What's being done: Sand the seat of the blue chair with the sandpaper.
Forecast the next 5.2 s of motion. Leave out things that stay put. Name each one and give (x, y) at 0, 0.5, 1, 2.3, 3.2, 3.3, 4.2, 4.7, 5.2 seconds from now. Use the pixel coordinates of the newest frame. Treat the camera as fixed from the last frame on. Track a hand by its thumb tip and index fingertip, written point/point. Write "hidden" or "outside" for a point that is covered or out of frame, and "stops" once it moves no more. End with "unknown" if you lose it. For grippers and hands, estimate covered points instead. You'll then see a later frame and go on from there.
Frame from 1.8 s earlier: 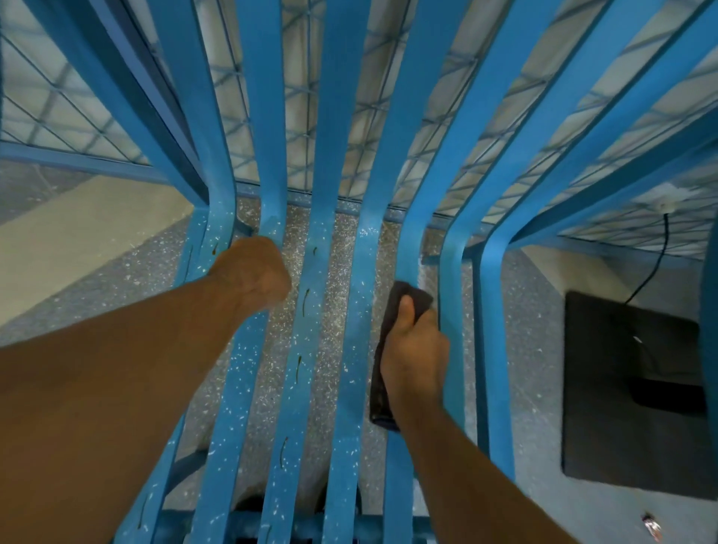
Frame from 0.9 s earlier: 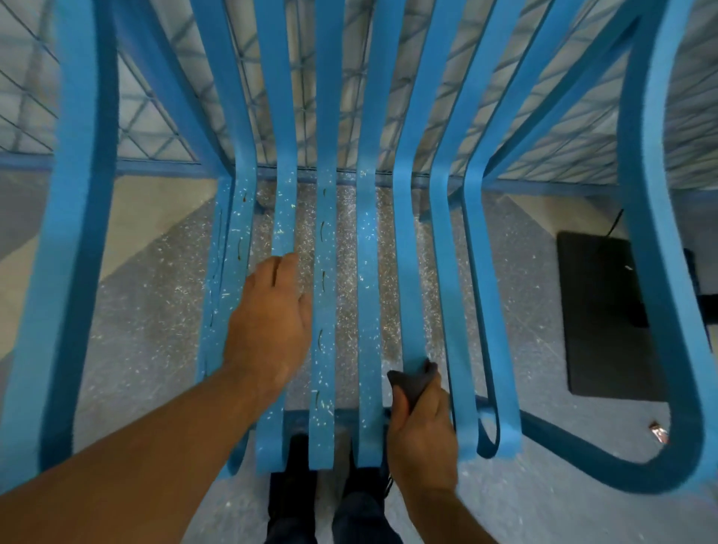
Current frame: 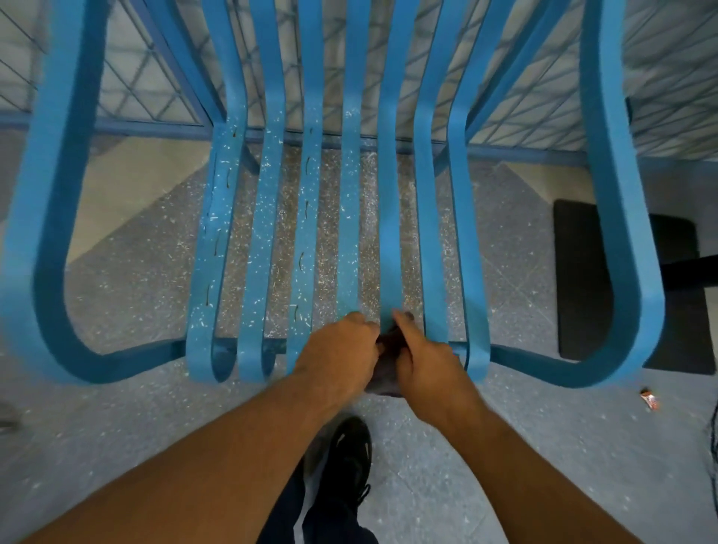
dark sandpaper sheet: (388, 365) (374, 437) (335, 351) (341, 308) (341, 280) (343, 281) (341, 253) (339, 254) (343, 246)
left hand: (385, 335)/(375, 334) (365, 409)/(359, 400) (338, 307)/(324, 306) (279, 238)/(258, 207) (278, 212)/(261, 218) (278, 205)/(264, 214) stops
right hand: (401, 346)/(394, 304) (390, 427)/(395, 433) (358, 338)/(376, 300) (333, 271)/(361, 275) (327, 274)/(361, 253) (329, 279)/(364, 263) (337, 212)/(353, 238) (332, 220)/(351, 237) (334, 222)/(365, 215)

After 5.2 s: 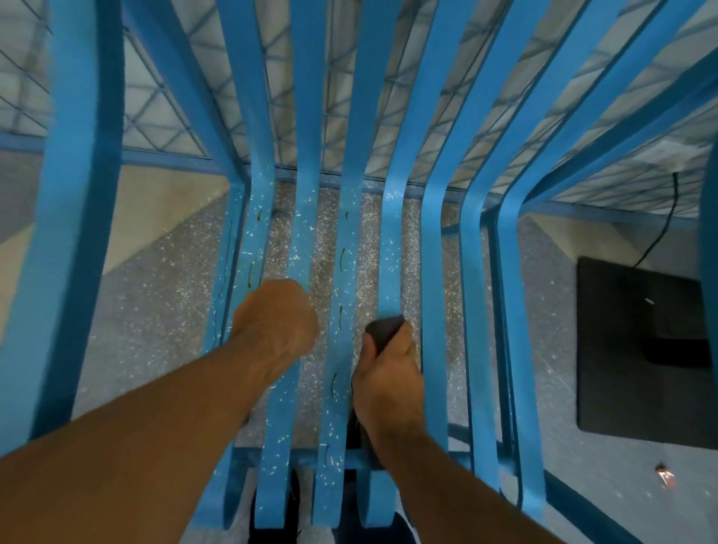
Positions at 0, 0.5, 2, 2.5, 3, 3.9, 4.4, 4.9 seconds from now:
dark sandpaper sheet: (379, 359) (383, 317) (388, 222) (384, 247) (382, 283) (377, 354) (389, 362) (392, 375)
left hand: (302, 309)/(294, 324) (312, 235)/(302, 240) (311, 247)/(301, 247) (312, 249)/(303, 248) (316, 244)/(304, 251) (343, 251)/(321, 235) (389, 318)/(374, 304) (390, 350)/(373, 343)
right hand: (371, 333)/(404, 317) (369, 294)/(406, 271) (380, 168)/(399, 177) (380, 195)/(398, 204) (378, 222)/(394, 238) (380, 305)/(406, 272) (401, 309)/(402, 314) (412, 365)/(413, 357)

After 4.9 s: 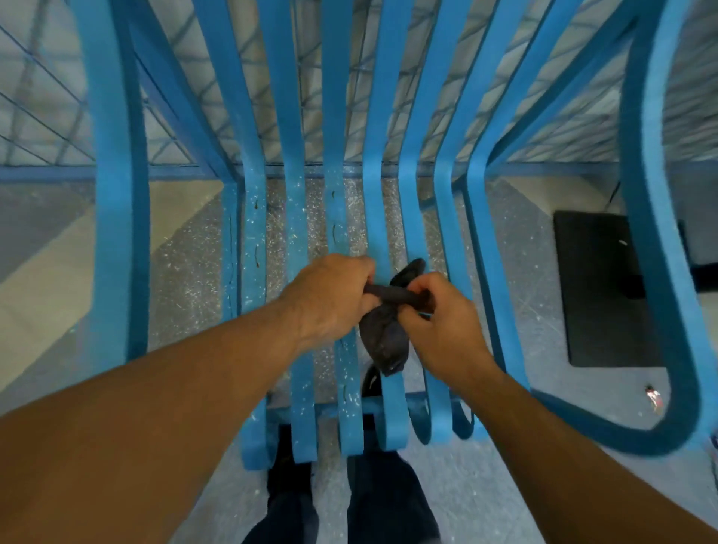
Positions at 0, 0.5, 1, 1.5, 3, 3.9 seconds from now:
dark sandpaper sheet: (388, 316) (391, 440) (351, 440) (335, 397) (348, 342) (348, 299)
left hand: (384, 296)/(369, 291) (375, 436)/(365, 432) (334, 432)/(323, 432) (287, 323)/(270, 310) (375, 357)/(330, 339) (363, 310)/(323, 294)
right hand: (404, 307)/(404, 298) (398, 450)/(405, 437) (367, 441)/(368, 415) (328, 367)/(366, 347) (405, 317)/(420, 284) (403, 308)/(419, 272)

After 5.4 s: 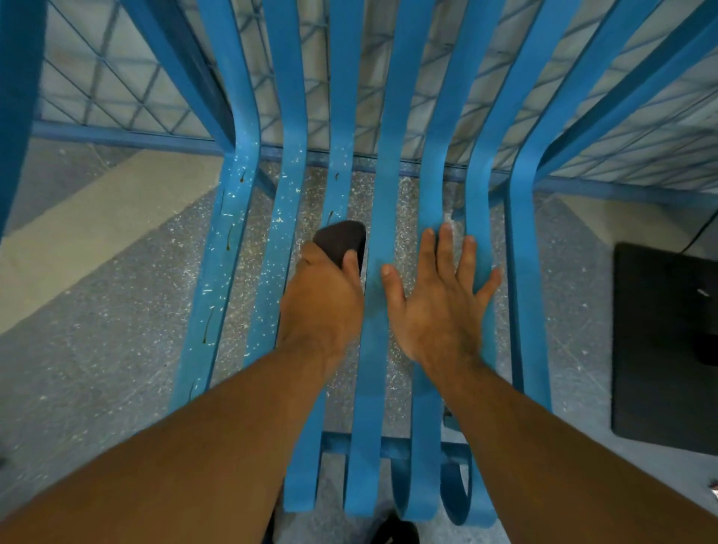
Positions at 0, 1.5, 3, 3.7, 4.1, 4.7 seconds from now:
dark sandpaper sheet: (339, 249) (350, 133) (342, 170) (349, 113) (337, 202) (350, 101)
left hand: (350, 249)/(317, 250) (360, 134)/(326, 130) (356, 183)/(337, 194) (363, 117)/(338, 125) (353, 215)/(331, 227) (367, 100)/(330, 102)

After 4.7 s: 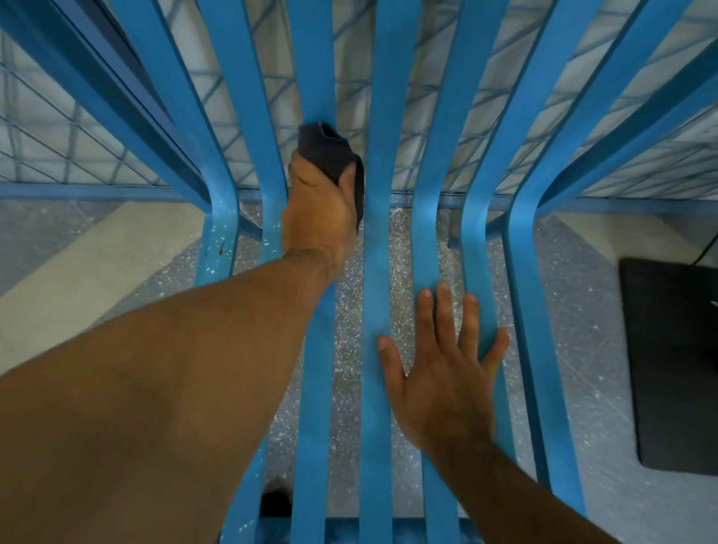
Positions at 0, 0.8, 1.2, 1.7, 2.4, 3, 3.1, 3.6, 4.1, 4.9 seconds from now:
dark sandpaper sheet: (330, 160) (335, 253) (333, 257) (325, 399) (308, 496) outside outside outside outside (270, 449)
left hand: (347, 160)/(310, 162) (351, 269)/(304, 229) (351, 274)/(320, 227) (348, 431)/(309, 373) (311, 411)/(292, 402) outside outside outside outside/(205, 543) (272, 451)/(219, 414)
right hand: (386, 337)/(428, 293) (388, 336)/(428, 288) (390, 335)/(429, 289) (390, 336)/(429, 288) (338, 421)/(337, 357) outside outside outside outside/(327, 507) (373, 472)/(414, 404)

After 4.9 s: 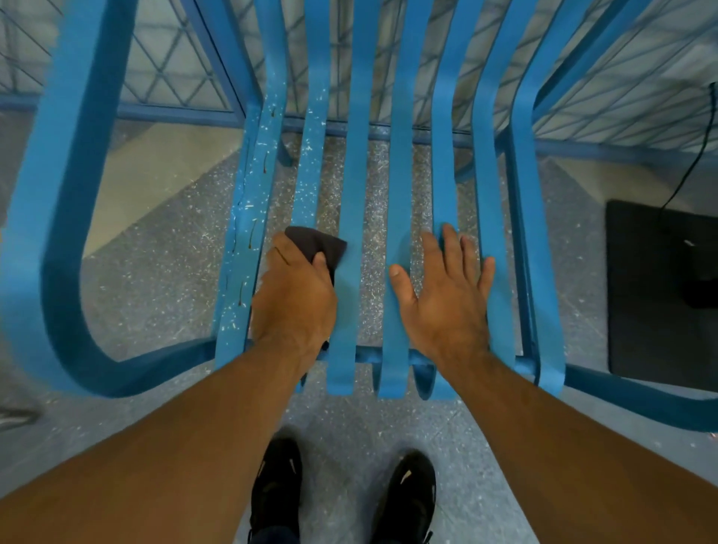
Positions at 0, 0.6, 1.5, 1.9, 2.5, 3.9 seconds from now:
dark sandpaper sheet: (315, 255) (315, 235) (315, 241) (311, 271) (315, 219) (317, 168)
left hand: (319, 250)/(275, 226) (321, 227)/(284, 216) (320, 220)/(298, 234) (321, 278)/(279, 235) (329, 239)/(295, 196) (329, 183)/(294, 146)

